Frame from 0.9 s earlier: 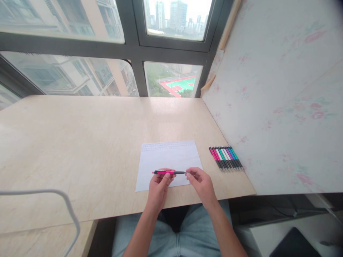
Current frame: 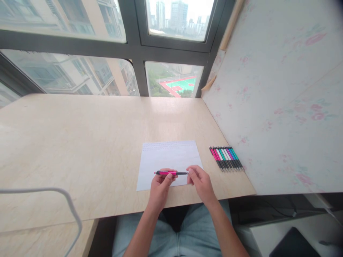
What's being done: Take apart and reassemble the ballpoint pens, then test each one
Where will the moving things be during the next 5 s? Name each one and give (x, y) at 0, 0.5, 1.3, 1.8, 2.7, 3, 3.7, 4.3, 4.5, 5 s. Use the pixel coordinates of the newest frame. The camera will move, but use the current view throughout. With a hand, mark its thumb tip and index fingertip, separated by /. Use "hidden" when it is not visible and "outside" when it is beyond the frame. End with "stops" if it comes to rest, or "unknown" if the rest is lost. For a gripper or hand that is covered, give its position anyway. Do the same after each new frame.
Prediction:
pink ballpoint pen: (171, 173) (172, 174) (171, 173) (170, 172) (172, 173) (172, 174) (188, 169) (195, 165) (196, 166) (197, 163)
black pen grip section: (182, 173) (182, 174) (181, 174) (180, 174) (182, 175) (181, 180) (184, 179) (190, 174) (191, 174) (191, 171)
small silver pen tip: (188, 173) (188, 174) (187, 174) (185, 175) hidden hidden (181, 184) (187, 179) (188, 179) (188, 176)
right hand: (190, 170)/(186, 172) (190, 170)/(188, 180) (189, 173)/(186, 174) (186, 175)/(185, 178) (187, 171)/(189, 183) (185, 175)/(186, 189) (184, 176)/(185, 170) (192, 170)/(204, 151) (193, 169)/(205, 153) (194, 165)/(204, 151)

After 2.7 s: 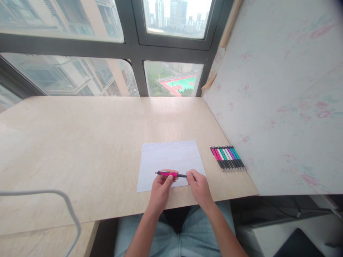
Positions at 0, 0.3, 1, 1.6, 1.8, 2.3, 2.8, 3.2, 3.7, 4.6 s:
pink ballpoint pen: (172, 174) (172, 175) (189, 170) (196, 166) (196, 166) (197, 163) (199, 163) (199, 165) (200, 164) (201, 152)
black pen grip section: (182, 176) (181, 181) (184, 180) (190, 174) (191, 175) (192, 172) (193, 170) (193, 172) (194, 170) (192, 151)
small silver pen tip: hidden hidden (182, 186) (188, 180) (189, 180) (189, 176) (190, 174) (189, 177) (191, 175) (187, 150)
right hand: (188, 172)/(189, 184) (185, 175)/(186, 190) (184, 177)/(185, 170) (192, 171)/(205, 151) (194, 169)/(205, 153) (194, 166)/(205, 151) (197, 165)/(209, 151) (197, 166)/(208, 153) (197, 165)/(210, 153) (193, 145)/(189, 148)

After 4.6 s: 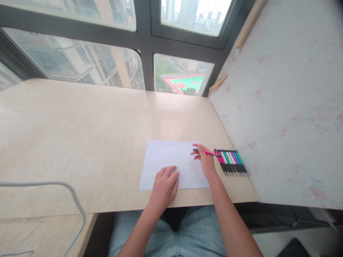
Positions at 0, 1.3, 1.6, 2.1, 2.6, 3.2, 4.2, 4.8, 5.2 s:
pink ballpoint pen: (206, 153) (198, 149) (198, 148) (197, 149) (197, 148) (202, 149) (196, 170) (193, 170) (200, 167)
black pen grip section: (197, 151) hidden hidden hidden hidden (195, 149) (193, 180) (189, 179) hidden
small silver pen tip: (192, 149) hidden hidden hidden hidden (191, 149) (192, 188) hidden hidden
left hand: (177, 180)/(181, 175) (176, 181)/(180, 176) (176, 181)/(180, 176) (176, 180)/(180, 175) (175, 180)/(181, 175) (176, 180)/(180, 175) (183, 182)/(184, 179) (189, 184)/(187, 181) (181, 180)/(184, 176)
right hand: (199, 145)/(194, 147) (190, 143)/(191, 152) (190, 144)/(191, 152) (190, 144)/(192, 152) (191, 144)/(192, 152) (199, 141)/(193, 148) (195, 164)/(195, 153) (192, 169)/(192, 156) (200, 172)/(198, 167)

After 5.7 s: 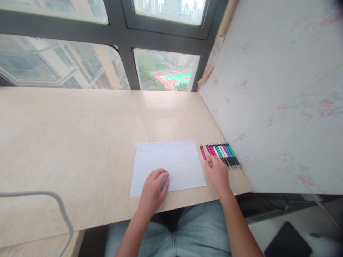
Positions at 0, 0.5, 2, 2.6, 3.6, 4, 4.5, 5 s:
right hand: (207, 161)/(206, 157) (207, 161)/(204, 160) (211, 159)/(213, 162) (198, 164)/(198, 166) (187, 171)/(185, 167) (214, 159)/(223, 152) (214, 158)/(224, 154) (211, 158)/(216, 155)

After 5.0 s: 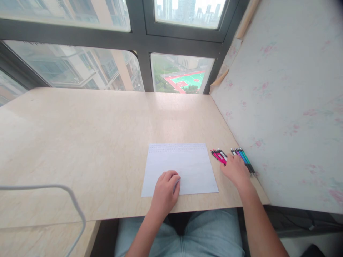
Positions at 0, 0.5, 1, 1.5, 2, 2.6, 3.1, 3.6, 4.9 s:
bunch of colored ballpoint pens: (232, 159) (234, 159) (243, 161) (241, 160) (240, 160) (239, 158) (175, 171) (129, 173) (126, 156)
left hand: (178, 182)/(182, 181) (178, 182)/(182, 181) (177, 183)/(182, 181) (177, 184)/(182, 181) (177, 184)/(182, 181) (177, 183)/(182, 181) (164, 174)/(169, 165) (132, 170)/(134, 163) (116, 158)/(114, 153)
right hand: (223, 162)/(228, 160) (220, 161)/(225, 161) (242, 163)/(247, 164) (240, 163)/(246, 165) (238, 164)/(242, 166) (238, 164)/(241, 164) (173, 177)/(173, 176) (133, 173)/(134, 175) (139, 158)/(138, 149)

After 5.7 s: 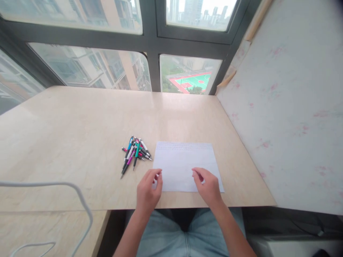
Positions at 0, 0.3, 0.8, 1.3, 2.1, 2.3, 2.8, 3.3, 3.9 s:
left hand: (159, 176)/(162, 172) (176, 176)/(178, 173) (175, 175)/(176, 173) (174, 175)/(176, 173) (173, 175)/(176, 174) (173, 176)/(176, 174) (172, 175)/(175, 173) (139, 171)/(136, 164) (138, 166)/(134, 162)
right hand: (197, 173)/(192, 172) (214, 171)/(211, 169) (217, 170)/(215, 168) (218, 170)/(215, 168) (218, 169)/(214, 168) (217, 169)/(214, 165) stops

